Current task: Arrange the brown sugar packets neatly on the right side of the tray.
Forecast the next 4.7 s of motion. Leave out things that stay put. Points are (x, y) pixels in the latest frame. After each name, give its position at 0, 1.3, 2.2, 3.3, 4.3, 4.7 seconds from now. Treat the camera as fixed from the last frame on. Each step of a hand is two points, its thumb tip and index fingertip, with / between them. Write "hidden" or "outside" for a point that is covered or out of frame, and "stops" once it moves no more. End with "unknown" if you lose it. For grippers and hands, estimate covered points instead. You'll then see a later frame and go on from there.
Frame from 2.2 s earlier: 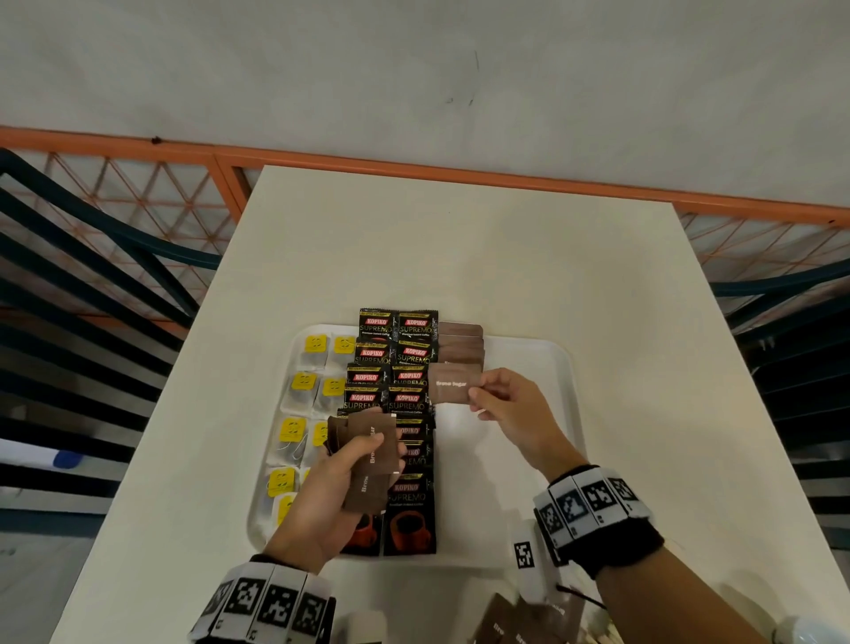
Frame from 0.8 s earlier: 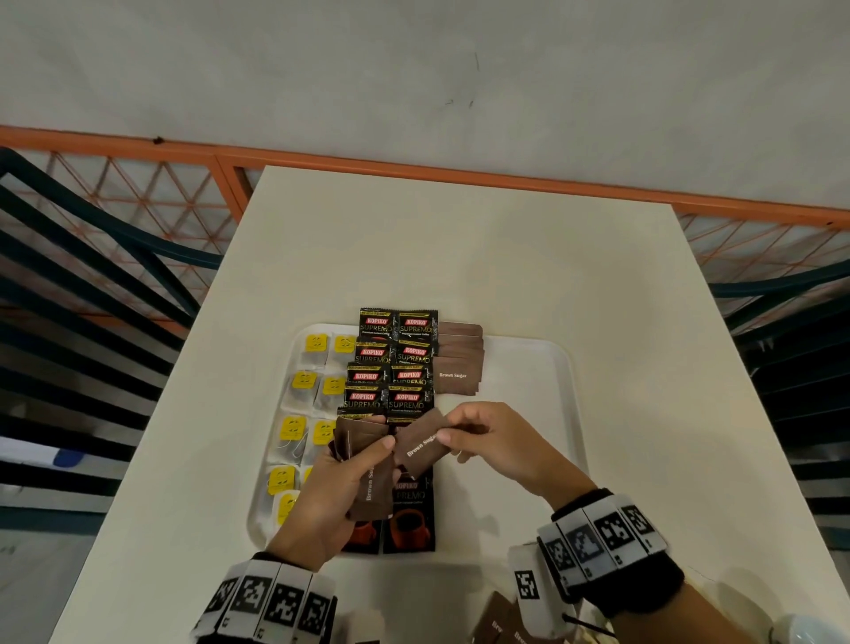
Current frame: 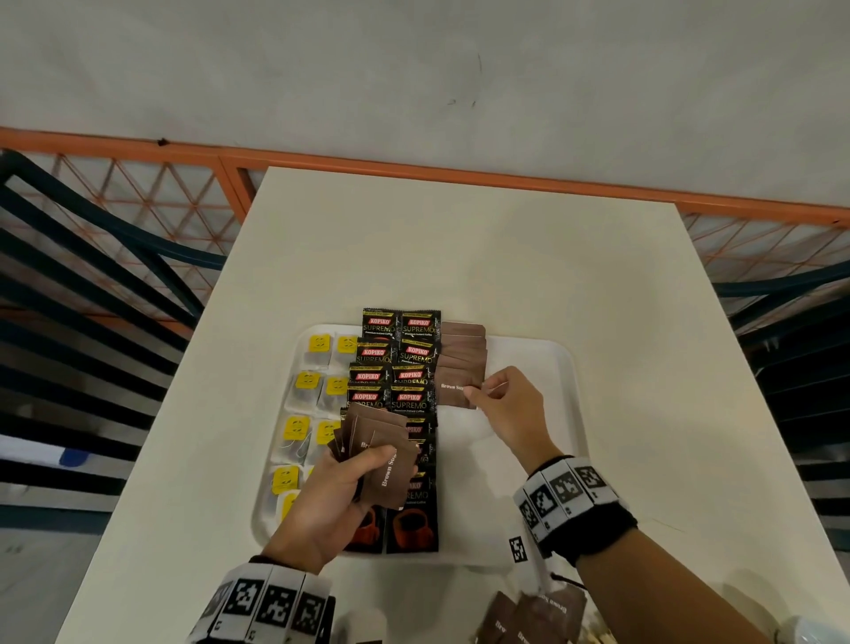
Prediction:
stack of brown sugar packets: (373, 451) (368, 457) (368, 462) (378, 474) (368, 503) (375, 508)
brown sugar packet: (390, 474) (455, 413) (458, 407) hidden hidden hidden
brown sugar packet: hidden hidden (408, 460) (459, 421) (459, 416) hidden
brown sugar packet: hidden hidden hidden (387, 455) (440, 451) (459, 439)
left hand: (394, 450)/(397, 426) (381, 438)/(396, 429) (399, 454)/(394, 433) (391, 461)/(395, 441) (389, 474)/(397, 455) (386, 500)/(400, 463)
right hand: (469, 385)/(486, 385) (475, 422)/(476, 420) (416, 462)/(416, 458) (474, 419)/(481, 415) (461, 456)/(454, 449) (475, 439)/(475, 441)

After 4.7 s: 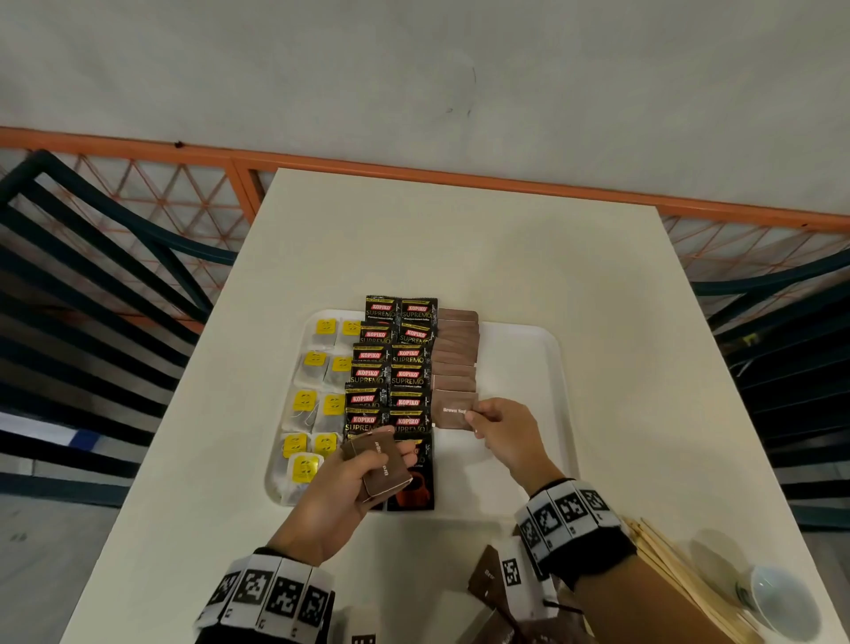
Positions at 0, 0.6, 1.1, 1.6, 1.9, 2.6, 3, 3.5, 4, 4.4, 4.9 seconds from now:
pile of brown sugar packets: (502, 598) (502, 598) (502, 598) (502, 598) (502, 598) (502, 598) (502, 598) (502, 598) (502, 598) outside outside
brown sugar packet: hidden (402, 459) (423, 453) (461, 421) (454, 419) (451, 423) (451, 423) hidden hidden hidden hidden
brown sugar packet: hidden hidden hidden hidden hidden (404, 482) (411, 508) (457, 432) (460, 440) stops
left hand: (388, 457)/(400, 427) (403, 457)/(403, 438) (404, 460)/(403, 431) (387, 457)/(407, 445) (397, 466)/(406, 447) (397, 488)/(393, 460) (406, 514)/(412, 498) (439, 581)/(448, 567) (482, 606)/(485, 569) (506, 592)/(492, 524) (449, 585)/(475, 582)
right hand: (468, 412)/(467, 413) (454, 404)/(454, 402) (443, 450)/(444, 444) (474, 428)/(482, 428) (467, 422)/(477, 421) (417, 492)/(416, 483) (416, 500)/(416, 488) (462, 428)/(471, 418) (519, 525)/(519, 509) (520, 600)/(523, 522) (520, 565)/(528, 540)

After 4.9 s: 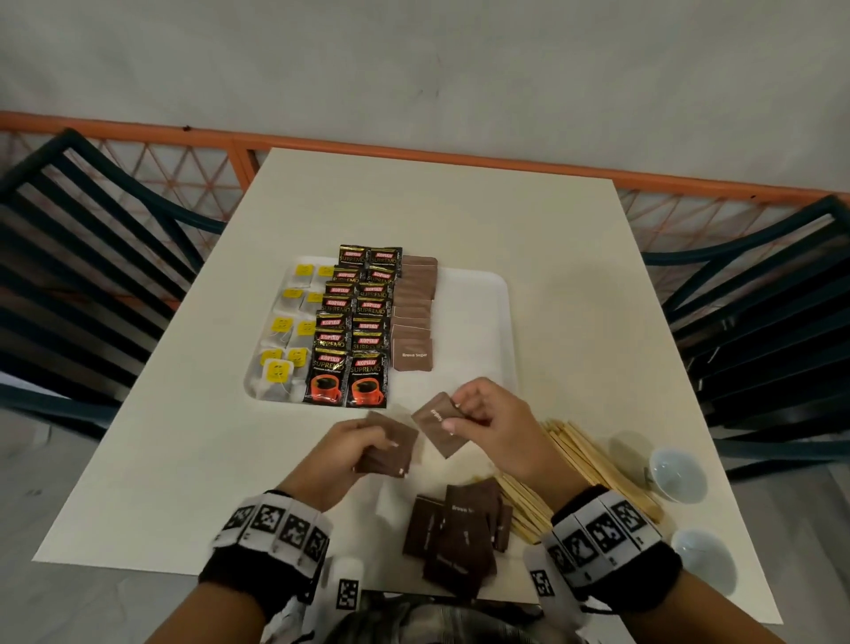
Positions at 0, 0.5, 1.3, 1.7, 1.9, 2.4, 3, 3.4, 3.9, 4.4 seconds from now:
pile of brown sugar packets: (460, 534) (460, 534) (445, 503) (470, 454) (419, 442) (390, 440) (367, 440) (372, 443) (346, 428) (270, 389)
left hand: (387, 446)/(408, 442) (421, 424)/(438, 425) (420, 510)/(428, 485) (408, 494)/(419, 471) (394, 454)/(416, 437) (407, 414)/(430, 413) (384, 421)/(392, 415) (396, 433)/(401, 412) (366, 429)/(388, 411) (303, 397)/(318, 374)
right hand: (442, 423)/(450, 404) (404, 435)/(417, 422) (462, 516)/(452, 456) (463, 453)/(466, 435) (439, 442)/(438, 406) (397, 446)/(393, 381) (477, 508)/(475, 456) (461, 456)/(465, 447) (367, 428)/(366, 370) (348, 387)/(350, 374)

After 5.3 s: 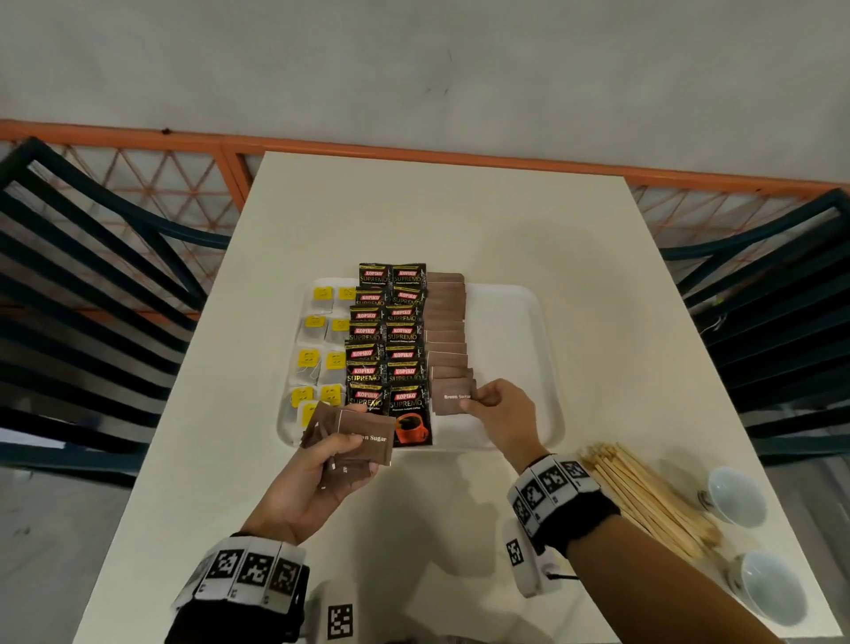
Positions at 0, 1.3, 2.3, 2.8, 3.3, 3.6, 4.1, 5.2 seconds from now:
pile of brown sugar packets: (345, 442) (363, 431) (364, 435) (369, 447) (358, 441) stops
brown sugar packet: (453, 396) (452, 376) hidden hidden hidden hidden hidden hidden
brown sugar packet: (368, 437) (439, 409) (453, 386) (453, 386) hidden hidden hidden hidden
brown sugar packet: hidden hidden (387, 428) (412, 434) (455, 410) (448, 413) hidden hidden
brown sugar packet: hidden hidden hidden hidden (379, 445) (383, 444) (390, 441) (450, 408)
left hand: (361, 441)/(370, 407) (387, 417)/(390, 396) (382, 431)/(383, 408) (399, 439)/(398, 414) (375, 437)/(387, 408) (381, 440)/(383, 408) (386, 435)/(393, 412) (377, 431)/(380, 408)
right hand: (461, 399)/(476, 399) (451, 412)/(452, 413) (421, 401)/(421, 402) (419, 437)/(422, 438) (466, 412)/(479, 415) (457, 413)/(475, 408) (397, 430)/(396, 418) (463, 412)/(463, 409)

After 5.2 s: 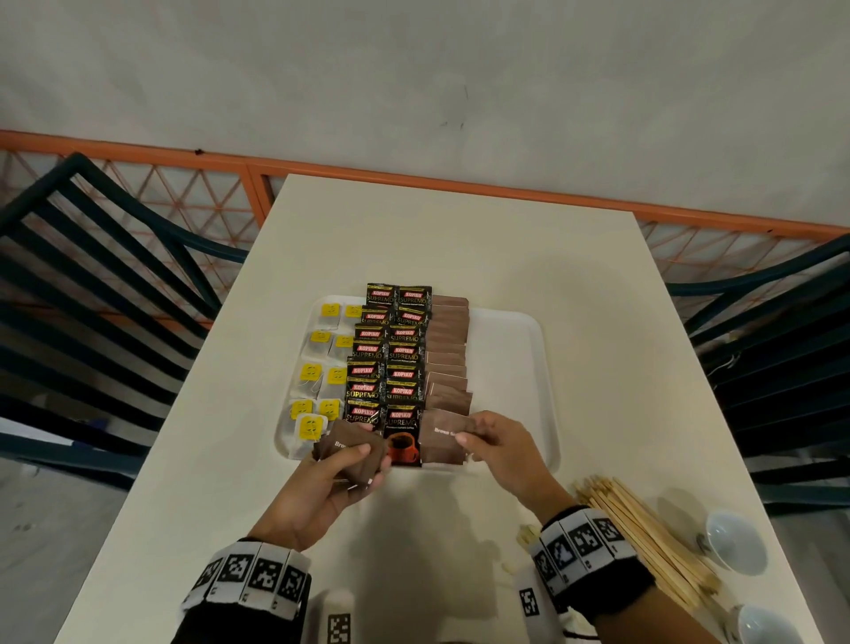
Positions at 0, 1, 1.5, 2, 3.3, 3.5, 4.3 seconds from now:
pile of brown sugar packets: (351, 453) (352, 453) (351, 454) (358, 454) stops
brown sugar packet: hidden (387, 452) (442, 447) stops
left hand: (370, 448)/(375, 426) (383, 461)/(381, 430) (361, 451)/(373, 425) (370, 456)/(377, 426) (374, 440)/(386, 419) (371, 445)/(388, 419) (384, 441)/(388, 425)
right hand: (458, 435)/(457, 432) (397, 454)/(399, 447) (454, 448)/(462, 447) (452, 459)/(472, 444) (466, 404)/(467, 398) (461, 415)/(463, 408) (416, 436)/(408, 432)

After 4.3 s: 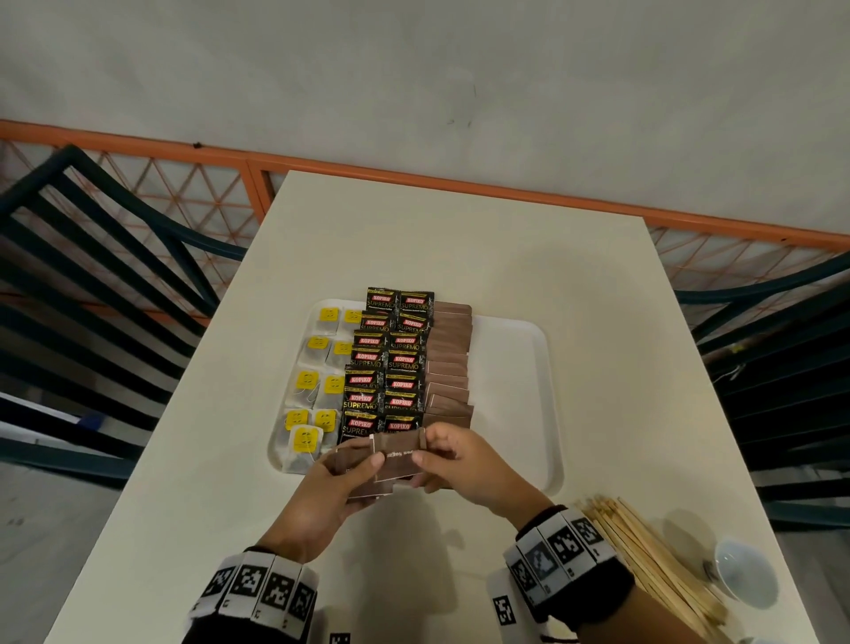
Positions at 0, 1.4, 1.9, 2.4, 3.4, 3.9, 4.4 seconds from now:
pile of brown sugar packets: (360, 469) (370, 461) (375, 461) (367, 463) (376, 443) (376, 436) (380, 428)
brown sugar packet: (398, 453) (446, 408) (444, 406) (445, 396) stops
brown sugar packet: hidden hidden (385, 458) (402, 436) (416, 410) (445, 378) (442, 378)
left hand: (381, 459)/(385, 441) (368, 456)/(392, 430) (380, 459)/(392, 429) (390, 454)/(395, 434) (390, 434)/(391, 416) (382, 431)/(388, 404) (392, 421)/(389, 400)
right hand: (414, 453)/(407, 449) (464, 409)/(462, 408) (466, 402)/(472, 396) (412, 437)/(411, 434) (424, 419)/(419, 417) (457, 369)/(452, 357) (447, 368)/(447, 349)

